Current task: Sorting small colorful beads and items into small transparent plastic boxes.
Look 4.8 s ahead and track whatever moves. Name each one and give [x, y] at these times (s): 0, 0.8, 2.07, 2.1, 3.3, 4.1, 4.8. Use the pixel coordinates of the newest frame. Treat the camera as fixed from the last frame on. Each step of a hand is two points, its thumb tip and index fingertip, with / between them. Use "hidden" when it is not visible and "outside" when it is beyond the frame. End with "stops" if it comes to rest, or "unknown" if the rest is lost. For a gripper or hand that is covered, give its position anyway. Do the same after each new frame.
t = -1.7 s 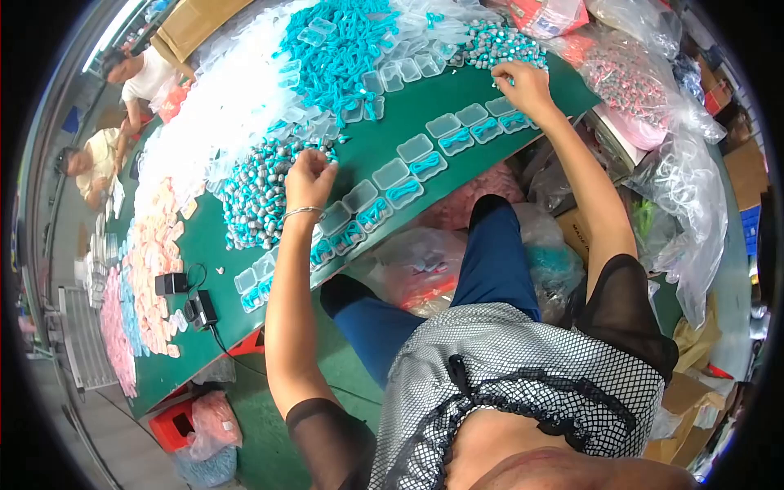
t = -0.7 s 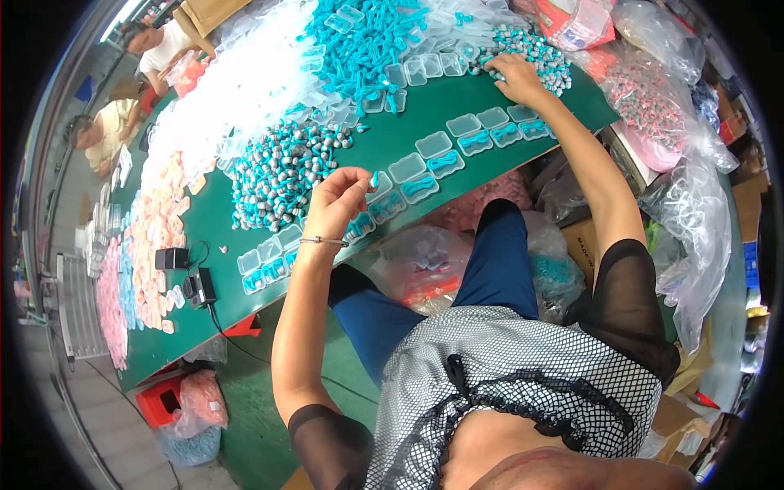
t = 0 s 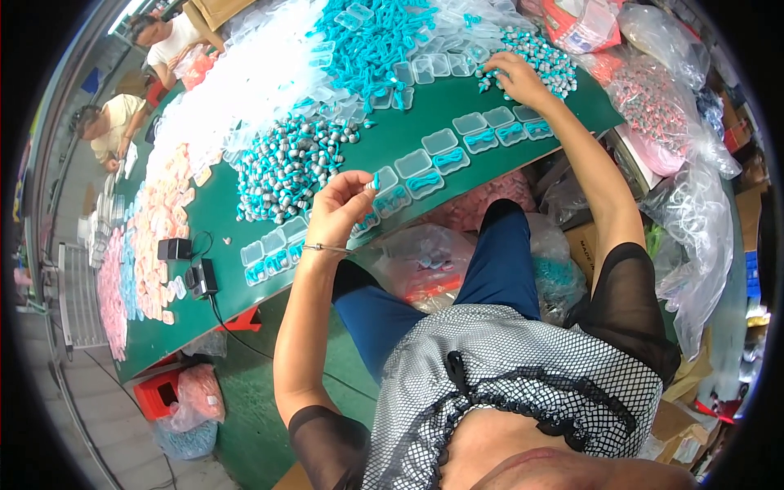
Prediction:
left hand: [372, 189]/[372, 180] [368, 197]/[363, 188] [419, 191]/[417, 187] [419, 190]/[418, 186] [415, 194]/[414, 185] [402, 173]/[404, 165] [368, 129]/[370, 126]
right hand: [494, 77]/[485, 70] [488, 92]/[488, 84] [439, 185]/[433, 177] [439, 185]/[433, 178] [435, 186]/[428, 182] [445, 181]/[444, 175] [497, 110]/[498, 107]

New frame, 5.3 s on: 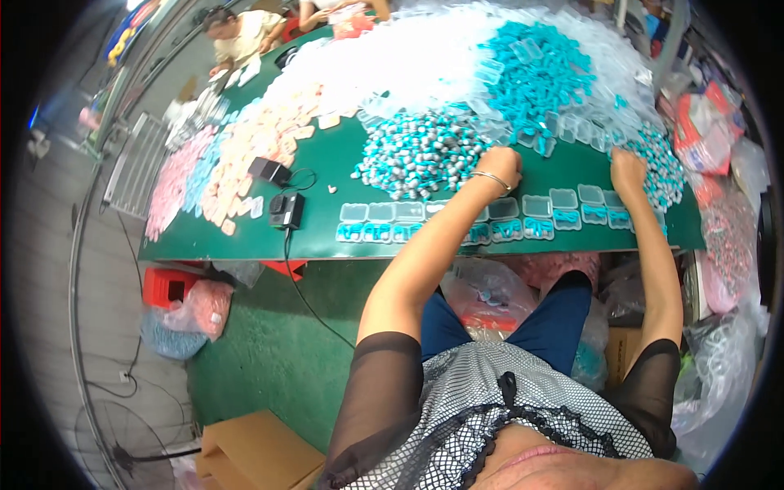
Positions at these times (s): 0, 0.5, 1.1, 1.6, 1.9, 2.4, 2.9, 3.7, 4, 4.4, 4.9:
teal and silver bead: hidden hidden hidden hidden hidden hidden [500, 173] [520, 173] [550, 185] hidden hidden
left hand: [513, 176]/[514, 170] [503, 166]/[504, 161] [552, 217]/[554, 216] [557, 218]/[554, 214] [555, 217]/[554, 212] [483, 154]/[487, 152] [498, 173]/[490, 170] [514, 174]/[513, 167] [547, 186]/[545, 179] [574, 204]/[575, 196] [576, 210]/[578, 207]
right hand: [617, 159]/[616, 157] [592, 185]/[588, 176] [572, 221]/[573, 217] [571, 220]/[574, 218] [573, 219]/[575, 215] [588, 219]/[590, 216] [622, 162]/[622, 158] [600, 161]/[601, 154] [611, 166]/[607, 158] [610, 207]/[611, 202] [594, 218]/[596, 214]

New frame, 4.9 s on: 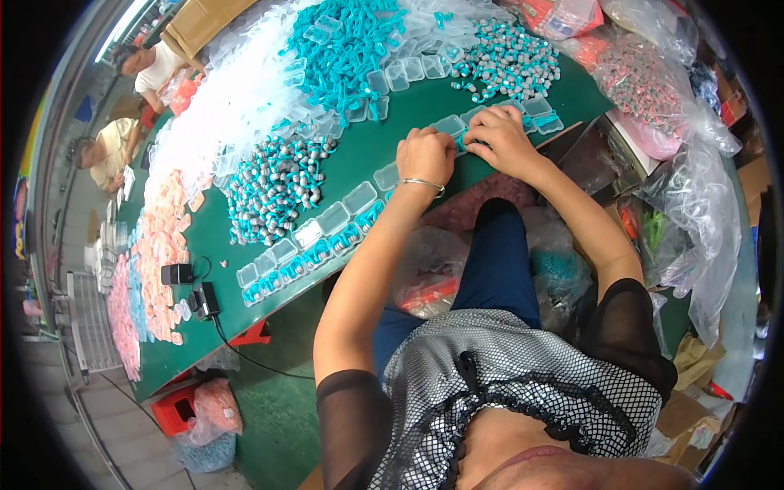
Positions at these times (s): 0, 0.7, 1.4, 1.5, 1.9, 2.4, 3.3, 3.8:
teal and silver bead: hidden hidden [452, 86] [452, 89] [447, 97] [501, 112] hidden hidden
left hand: [449, 151]/[449, 146] [446, 147]/[440, 137] [312, 200]/[313, 192] [313, 198]/[314, 193] [305, 185]/[299, 188] [424, 139]/[417, 139] [482, 142]/[483, 138] [345, 182]/[342, 175]
right hand: [471, 148]/[471, 142] [472, 128]/[468, 118] [455, 90]/[453, 83] [454, 93]/[452, 86] [452, 99]/[446, 91] [501, 112]/[500, 106] [502, 119]/[500, 114] [488, 90]/[481, 85]

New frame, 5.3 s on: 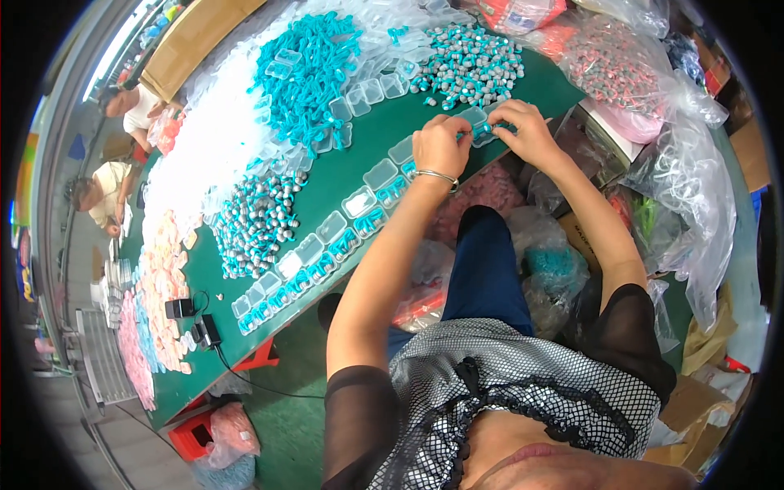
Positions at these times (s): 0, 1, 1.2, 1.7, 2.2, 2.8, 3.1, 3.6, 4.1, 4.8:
teal and silver bead: hidden hidden hidden hidden [317, 184] [460, 127] hidden hidden hidden hidden
left hand: [469, 135]/[467, 128] [482, 139]/[478, 128] [404, 154]/[411, 142] [299, 217]/[303, 214] [313, 186]/[313, 179] [458, 130]/[455, 124] [503, 126]/[502, 119] [501, 134]/[504, 130] [510, 142]/[506, 119] [512, 145]/[511, 118]
right hand: [496, 130]/[494, 121] [503, 127]/[498, 119] [516, 115]/[511, 111] [467, 105]/[464, 101] [439, 93]/[434, 89] [525, 114]/[522, 107] [527, 126]/[525, 119] [525, 128]/[521, 119] [529, 127]/[520, 118] [522, 110]/[515, 99]

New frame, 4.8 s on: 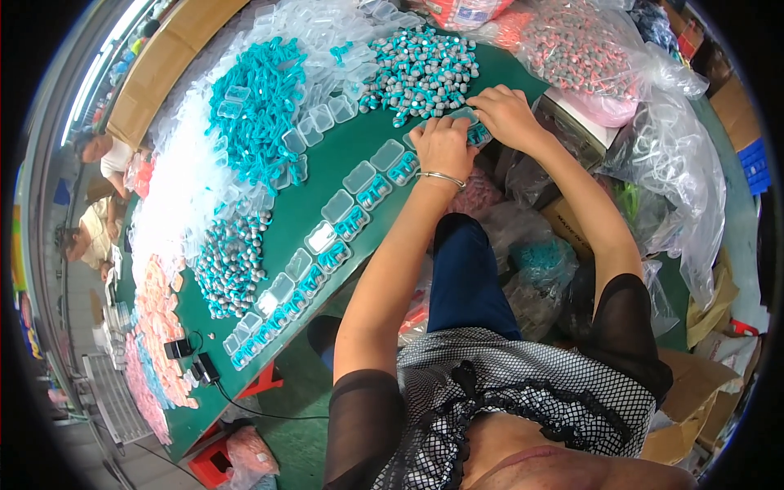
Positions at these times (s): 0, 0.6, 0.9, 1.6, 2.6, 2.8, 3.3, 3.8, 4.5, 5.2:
small clear hinged plastic box: [477, 131] [477, 134] [476, 133] [464, 125] [467, 151] [467, 134] [458, 124] stops
left hand: [472, 152]/[468, 124] [473, 147]/[457, 101] [468, 145]/[463, 126] [443, 163]/[423, 139] [466, 154]/[456, 136] [460, 156]/[445, 130] [442, 169]/[430, 147] [444, 174]/[437, 150] [442, 159]/[434, 152] [436, 160]/[426, 137]
right hand: [479, 112]/[471, 102] [488, 119]/[484, 108] [484, 149]/[478, 126] [476, 131]/[472, 113] [478, 152]/[473, 133] [477, 140]/[471, 121] [470, 120]/[461, 107] [445, 132]/[439, 125] [456, 156]/[446, 144] [455, 152]/[445, 132]

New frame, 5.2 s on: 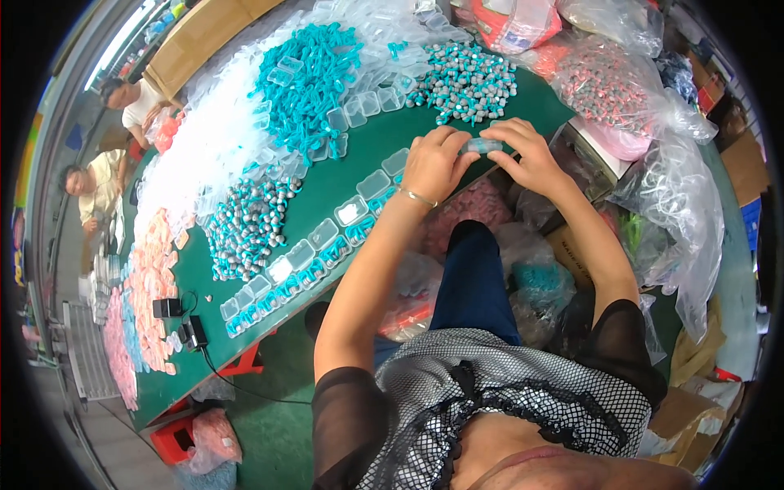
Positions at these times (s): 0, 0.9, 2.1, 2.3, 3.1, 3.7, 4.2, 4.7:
small clear hinged plastic box: [483, 146] [475, 139] [477, 145] [469, 159] [473, 164] [469, 137] [471, 135] [474, 132]
small clear hinged plastic box: hidden [441, 160] [441, 160] [441, 160] [441, 160] [441, 160] [454, 167] [456, 166]
left hand: [473, 158]/[467, 136] [442, 182]/[424, 151] [448, 185]/[434, 155] [460, 179]/[446, 151] [466, 174]/[458, 158] [446, 179]/[432, 160] [447, 176]/[436, 140] [453, 175]/[446, 162]
right hand: [492, 154]/[486, 133] [483, 148]/[482, 130] [484, 157]/[483, 137] [483, 166]/[479, 146] [479, 170]/[474, 153] [474, 140]/[468, 126] [458, 153]/[455, 143] [465, 173]/[458, 160]

